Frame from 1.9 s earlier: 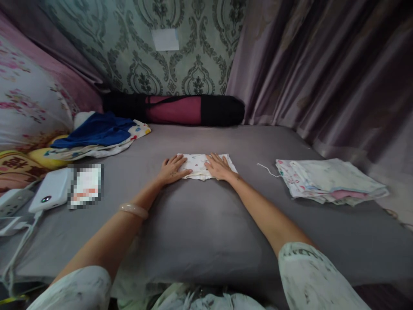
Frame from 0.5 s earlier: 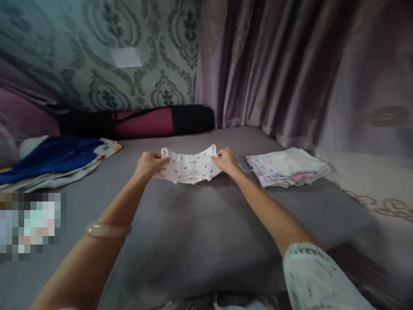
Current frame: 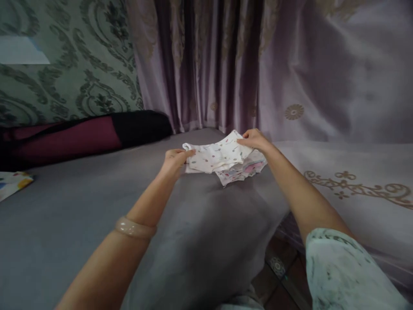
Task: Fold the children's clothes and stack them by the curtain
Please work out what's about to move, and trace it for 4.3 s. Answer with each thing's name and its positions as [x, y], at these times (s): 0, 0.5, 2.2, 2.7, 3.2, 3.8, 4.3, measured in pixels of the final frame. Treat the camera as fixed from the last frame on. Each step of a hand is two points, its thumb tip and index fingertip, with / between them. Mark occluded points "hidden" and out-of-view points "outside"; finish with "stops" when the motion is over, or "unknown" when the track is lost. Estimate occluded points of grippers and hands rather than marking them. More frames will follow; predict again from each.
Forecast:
small white patterned garment: [218, 155] [247, 152] [188, 167] stops
blue Pepsi T-shirt: outside outside outside outside outside outside [58, 207]
right hand: [238, 142]/[241, 142] [261, 140]/[263, 139] unknown

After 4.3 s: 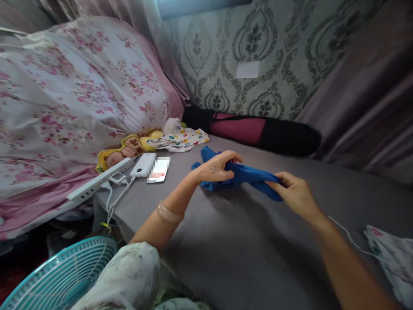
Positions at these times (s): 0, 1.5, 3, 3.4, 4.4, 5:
blue Pepsi T-shirt: [237, 174] [253, 202] [259, 198] [263, 200] [261, 179] [295, 152]
left hand: [229, 173]/[244, 164] [255, 183]/[258, 185] [224, 161]/[227, 164] [234, 170]/[236, 163] [223, 121]/[229, 118] [264, 74]/[258, 80]
right hand: [264, 179]/[266, 181] [263, 186]/[258, 182] [297, 172]/[295, 172] [307, 176]/[302, 176] [341, 142]/[325, 140] outside

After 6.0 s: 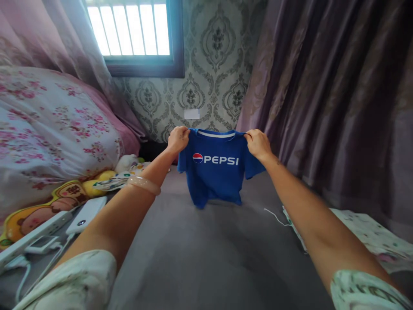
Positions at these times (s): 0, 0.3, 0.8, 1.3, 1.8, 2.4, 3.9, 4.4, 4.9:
blue Pepsi T-shirt: [216, 170] [216, 170] [211, 181] [205, 187] [211, 213] [211, 219] [209, 218] [209, 212] [209, 212]
right hand: [245, 134]/[243, 137] [248, 133]/[245, 135] [257, 137]/[253, 136] [258, 131]/[256, 137] [236, 173]/[235, 175] [231, 183]/[231, 184] [248, 188]/[248, 187] [226, 186]/[227, 183] [248, 219]/[249, 226]

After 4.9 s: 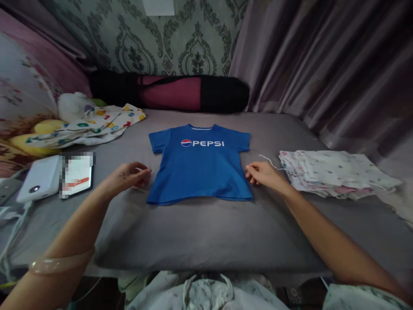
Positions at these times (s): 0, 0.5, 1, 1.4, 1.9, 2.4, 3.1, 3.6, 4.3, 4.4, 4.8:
blue Pepsi T-shirt: [201, 163] [201, 164] [200, 162] [200, 164] [202, 165] [202, 165] [203, 168] [203, 168] [203, 170] [202, 170] [207, 170]
left hand: [154, 170]/[150, 173] [160, 202]/[156, 177] [151, 185]/[151, 179] [152, 204]/[156, 195] [162, 198]/[174, 190] [150, 207]/[171, 194] [156, 180]/[155, 182] [173, 133]/[174, 134] [184, 124]/[184, 126] [185, 123]/[184, 125] [177, 126]/[171, 130]
right hand: [245, 167]/[244, 173] [244, 196]/[240, 177] [248, 183]/[246, 182] [247, 199]/[243, 193] [251, 194]/[241, 193] [258, 201]/[241, 200] [215, 163]/[212, 167] [222, 128]/[219, 129] [219, 123]/[218, 126] stops

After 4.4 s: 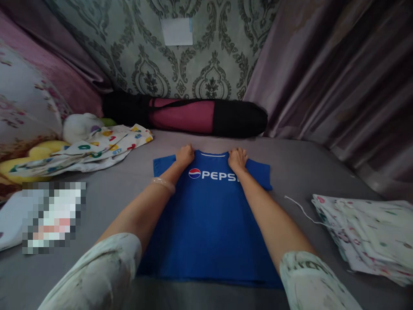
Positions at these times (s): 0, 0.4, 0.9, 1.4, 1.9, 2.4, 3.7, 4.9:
left hand: [193, 149]/[191, 150] [184, 153]/[177, 155] [160, 156]/[161, 155] [160, 157]/[158, 155] [200, 161]/[198, 157] [187, 163]/[183, 155] [194, 242]/[198, 208] [210, 218]/[205, 196]
right hand: [231, 151]/[231, 152] [230, 151]/[230, 150] [170, 188]/[171, 178] [160, 195]/[167, 178] [223, 160]/[230, 155] [238, 164]/[241, 158] [241, 233]/[234, 205] [213, 211]/[215, 192]

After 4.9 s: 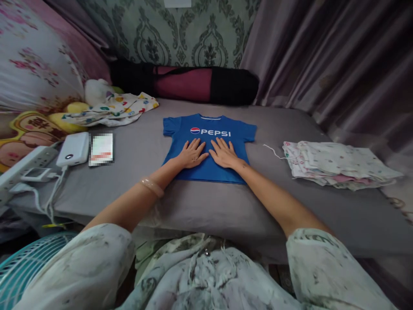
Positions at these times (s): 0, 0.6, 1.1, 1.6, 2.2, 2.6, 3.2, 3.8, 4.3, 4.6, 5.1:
blue Pepsi T-shirt: [208, 147] [208, 147] [208, 147] [208, 147] [208, 147] [205, 149] [207, 153] [205, 151] [203, 153] stops
left hand: [208, 154]/[205, 143] [197, 170]/[198, 159] [170, 166]/[170, 154] [198, 143]/[194, 144] [251, 132]/[251, 133] [259, 133]/[253, 130] [249, 121]/[249, 122] unknown
right hand: [210, 150]/[212, 141] [211, 174]/[208, 163] [245, 174]/[243, 161] [254, 157]/[248, 157] [247, 163]/[250, 171] [245, 168]/[248, 175] [245, 170]/[246, 173] [239, 176]/[234, 174] [234, 171]/[232, 180] [247, 155]/[240, 157] [224, 135]/[225, 131]

